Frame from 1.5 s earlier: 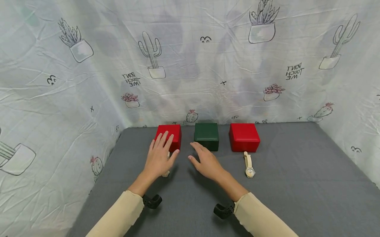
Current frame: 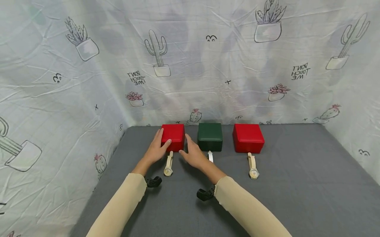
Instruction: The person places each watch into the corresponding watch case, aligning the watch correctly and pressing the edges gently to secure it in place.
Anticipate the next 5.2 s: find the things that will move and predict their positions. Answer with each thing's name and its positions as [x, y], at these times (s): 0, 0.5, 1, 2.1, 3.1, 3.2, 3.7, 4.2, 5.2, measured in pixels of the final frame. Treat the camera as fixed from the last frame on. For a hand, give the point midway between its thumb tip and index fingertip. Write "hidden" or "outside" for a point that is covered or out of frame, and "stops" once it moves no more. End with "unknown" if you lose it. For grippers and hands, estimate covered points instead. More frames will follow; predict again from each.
white watch cushion: hidden hidden hidden [171, 141] [173, 141] [173, 141] [173, 141] [171, 139] [168, 130]
left hand: [164, 135] [162, 138] [163, 139] [161, 127] [171, 141] [172, 141] [172, 141] [171, 138] [167, 128]

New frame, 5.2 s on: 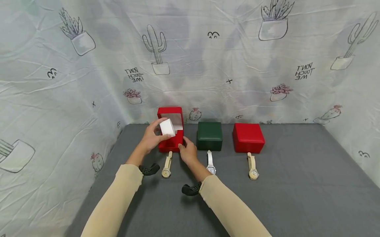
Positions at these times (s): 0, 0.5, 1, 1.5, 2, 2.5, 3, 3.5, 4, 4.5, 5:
white watch cushion: [167, 128] [160, 142] [158, 154] [155, 160] [157, 160] [160, 158] [167, 157] [168, 157] [170, 158] stops
cream and gold watch: [167, 169] [167, 169] [167, 169] [167, 168] [167, 164] [170, 158] [175, 155] [177, 155] [179, 157] [181, 154] [181, 154]
left hand: [166, 127] [158, 138] [156, 151] [154, 157] [155, 157] [157, 156] [164, 155] [167, 157] [169, 157] [172, 155] [171, 153]
right hand: [179, 141] [175, 143] [167, 156] [162, 167] [162, 165] [165, 157] [170, 150] [172, 147] [171, 147] [172, 151] [173, 151]

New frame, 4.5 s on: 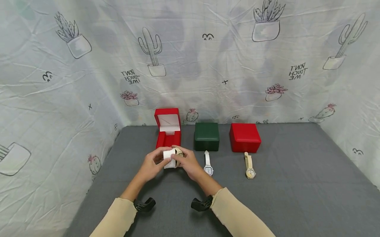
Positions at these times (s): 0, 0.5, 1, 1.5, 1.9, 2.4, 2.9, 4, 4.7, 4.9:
white watch cushion: [169, 159] [169, 157] [169, 154] [167, 153] [170, 152] [172, 152] [170, 152] [174, 152] [178, 154] [178, 155]
cream and gold watch: [178, 155] [179, 155] [176, 154] [174, 152] [175, 147] [177, 148] [174, 148] [176, 149] [179, 152] [178, 153]
left hand: [169, 156] [168, 154] [168, 152] [166, 150] [165, 146] [168, 152] [165, 151] [170, 152] [174, 152] [174, 153]

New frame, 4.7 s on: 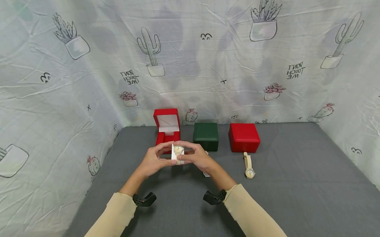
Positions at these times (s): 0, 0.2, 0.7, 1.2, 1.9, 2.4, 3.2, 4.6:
white watch cushion: [178, 154] [177, 155] [174, 151] [167, 142] [168, 140] [168, 141] [167, 140] hidden
cream and gold watch: [178, 151] [177, 153] [174, 149] [167, 141] [168, 138] [168, 139] [167, 139] hidden
left hand: [173, 153] [173, 153] [169, 150] [164, 142] [163, 139] [163, 139] [151, 114] [156, 134]
right hand: [173, 150] [172, 153] [172, 149] [168, 148] [168, 146] [167, 146] [172, 141] [175, 137]

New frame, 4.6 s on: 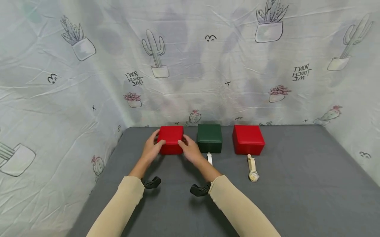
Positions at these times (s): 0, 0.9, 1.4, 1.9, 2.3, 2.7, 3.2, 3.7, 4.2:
left hand: [159, 135] [195, 131] [199, 136] [198, 137] [199, 133] [199, 128] [201, 130] [199, 126] [206, 137]
right hand: [179, 138] [211, 128] [217, 134] [212, 140] [219, 140] stops

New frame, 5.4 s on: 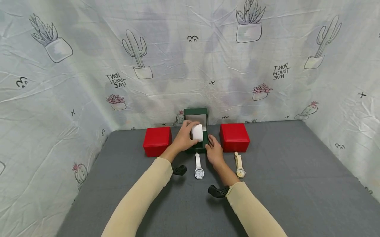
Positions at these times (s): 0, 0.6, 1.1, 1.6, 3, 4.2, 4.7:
white watch cushion: [197, 133] [191, 145] [185, 155] [187, 161] [189, 156] [193, 156] [197, 157]
white and silver watch: [199, 170] [199, 170] [199, 170] [200, 170] [203, 155] [198, 157] [200, 156]
left hand: [197, 132] [190, 143] [184, 154] [186, 161] [187, 157] [191, 156] [194, 157]
right hand: [206, 140] [206, 142] [199, 160] [195, 168] [198, 155] stops

